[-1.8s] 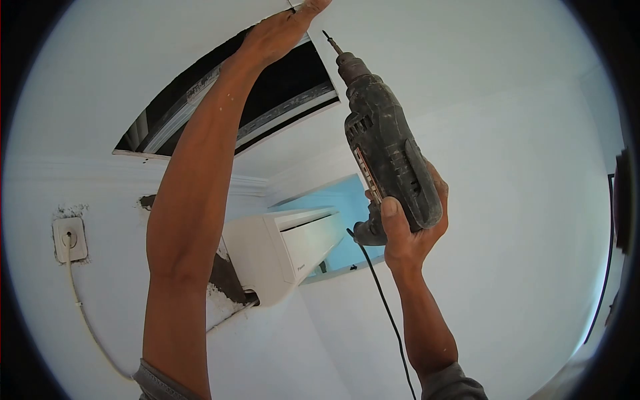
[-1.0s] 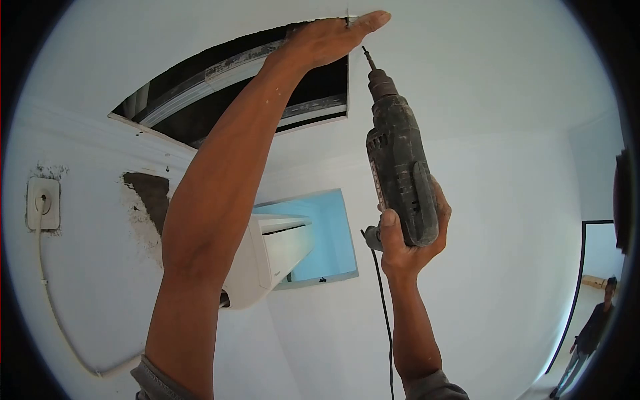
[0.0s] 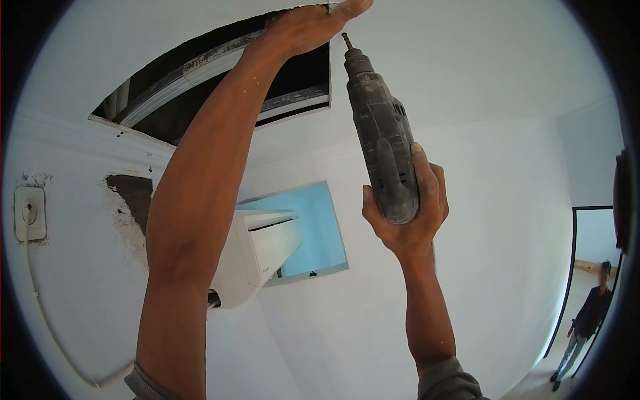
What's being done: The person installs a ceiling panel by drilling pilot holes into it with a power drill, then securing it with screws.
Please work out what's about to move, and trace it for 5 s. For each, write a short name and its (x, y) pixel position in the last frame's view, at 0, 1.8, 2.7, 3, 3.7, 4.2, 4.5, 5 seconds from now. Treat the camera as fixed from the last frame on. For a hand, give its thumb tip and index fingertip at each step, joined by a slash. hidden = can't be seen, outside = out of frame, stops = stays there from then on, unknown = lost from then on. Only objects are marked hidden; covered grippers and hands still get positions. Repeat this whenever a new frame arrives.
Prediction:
dark corded power drill: (382, 140) (462, 353) (473, 398) (441, 371) (402, 339) (403, 343) (405, 348) (401, 330)
small black screw: hidden hidden hidden hidden (375, 288) (368, 278) (365, 276) (369, 232)
left hand: outside/(330, 15) (327, 167)/(308, 142) (308, 268)/(312, 270) (307, 272)/(306, 271) (368, 282)/(370, 283) (362, 275)/(365, 273) (361, 270)/(365, 274) (369, 240)/(374, 244)
right hand: (375, 187)/(423, 145) (464, 365)/(470, 360) outside (439, 364)/(444, 364) (410, 367)/(419, 350) (411, 380)/(417, 348) (412, 379)/(419, 349) (393, 371)/(423, 337)

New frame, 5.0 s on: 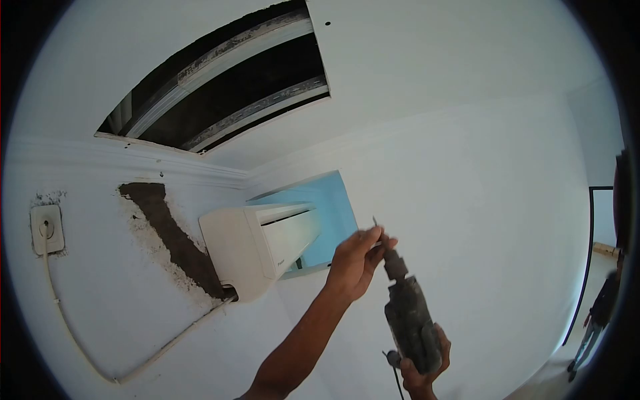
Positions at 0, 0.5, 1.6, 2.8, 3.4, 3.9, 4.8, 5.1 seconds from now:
dark corded power drill: (411, 320) (433, 191) (419, 131) (417, 124) (416, 118) (419, 113) (424, 112) (425, 112)
small black screw: (375, 221) (386, 62) (360, 22) (356, 21) stops
left hand: (375, 229)/(381, 233) (323, 49)/(290, 25) outside/(316, 3) (362, 13)/(317, 9) (363, 8)/(322, 10) (364, 9)/(321, 14) (363, 11)/(320, 13) (360, 14)/(322, 8)
right hand: (402, 363)/(435, 327) (418, 247)/(463, 205) (409, 185)/(454, 143) (413, 172)/(455, 131) (418, 167)/(449, 121) (424, 161)/(447, 113) (442, 165)/(434, 116) (444, 162)/(431, 116)

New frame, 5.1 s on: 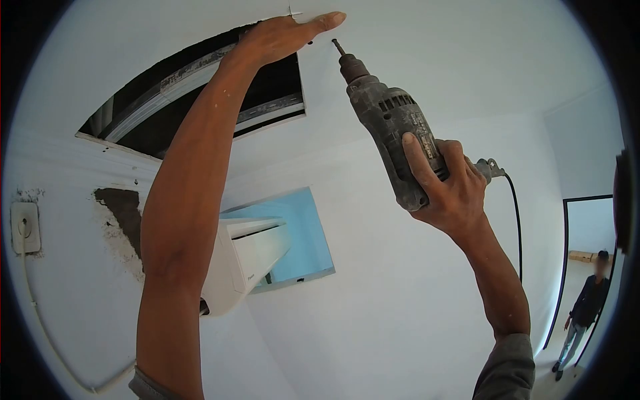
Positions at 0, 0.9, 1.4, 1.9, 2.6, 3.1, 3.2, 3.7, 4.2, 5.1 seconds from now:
dark corded power drill: (396, 133) (402, 133) (469, 332) (470, 392) (439, 395) hidden hidden hidden outside outside
left hand: (342, 35)/(307, 26) (341, 31)/(289, 34) unknown
right hand: (413, 181)/(401, 137) (424, 182)/(420, 123) unknown

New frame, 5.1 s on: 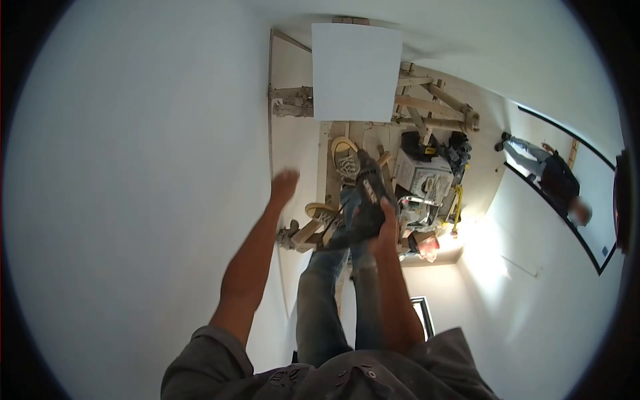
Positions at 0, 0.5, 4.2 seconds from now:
dark corded power drill: (367, 200) (378, 184) hidden
white square ceiling panel: (355, 73) (342, 71) hidden
left hand: (298, 179)/(295, 178) (327, 83)/(321, 86) outside
right hand: (385, 200)/(371, 197) (398, 193)/(380, 183) unknown

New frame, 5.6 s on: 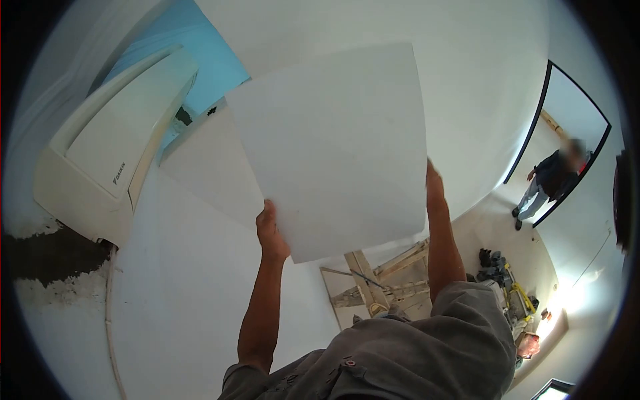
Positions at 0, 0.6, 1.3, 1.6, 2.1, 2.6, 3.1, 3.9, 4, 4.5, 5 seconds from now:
white square ceiling panel: (335, 150) (332, 109) (328, 91) (324, 78) outside hidden hidden hidden hidden hidden hidden
left hand: (265, 203)/(284, 193) (277, 181)/(298, 164) (320, 345)/(316, 335) (281, 309)/(272, 297) unknown
right hand: (422, 164)/(409, 157) (407, 183)/(382, 167) (426, 185)/(401, 165) (436, 171)/(418, 146) (491, 59)/(470, 26) unknown

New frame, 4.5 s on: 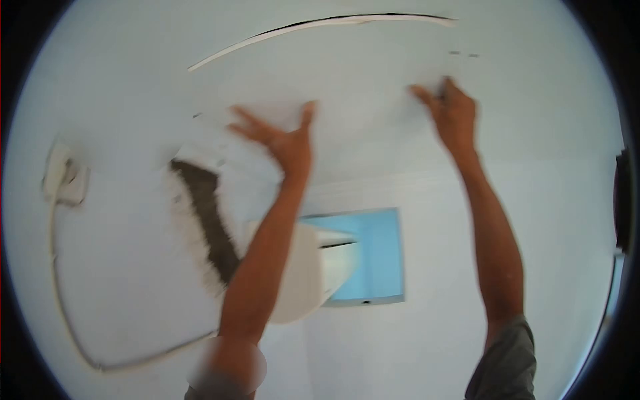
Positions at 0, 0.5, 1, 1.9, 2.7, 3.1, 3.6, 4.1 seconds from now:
white square ceiling panel: (340, 80) (345, 84) (336, 103) (332, 96) (327, 86) (342, 77) (342, 75) (337, 81)
left hand: (317, 105)/(234, 112) (318, 104)/(234, 114) (329, 112)/(239, 108) (332, 117)/(246, 102) (299, 109)/(215, 90) (298, 100)/(213, 89) unknown
right hand: (411, 90)/(441, 99) (417, 88)/(448, 110) (414, 96)/(438, 104) (418, 98)/(435, 100) (422, 96)/(441, 107) (423, 90)/(442, 106) (437, 50)/(454, 72) (429, 56)/(447, 70)

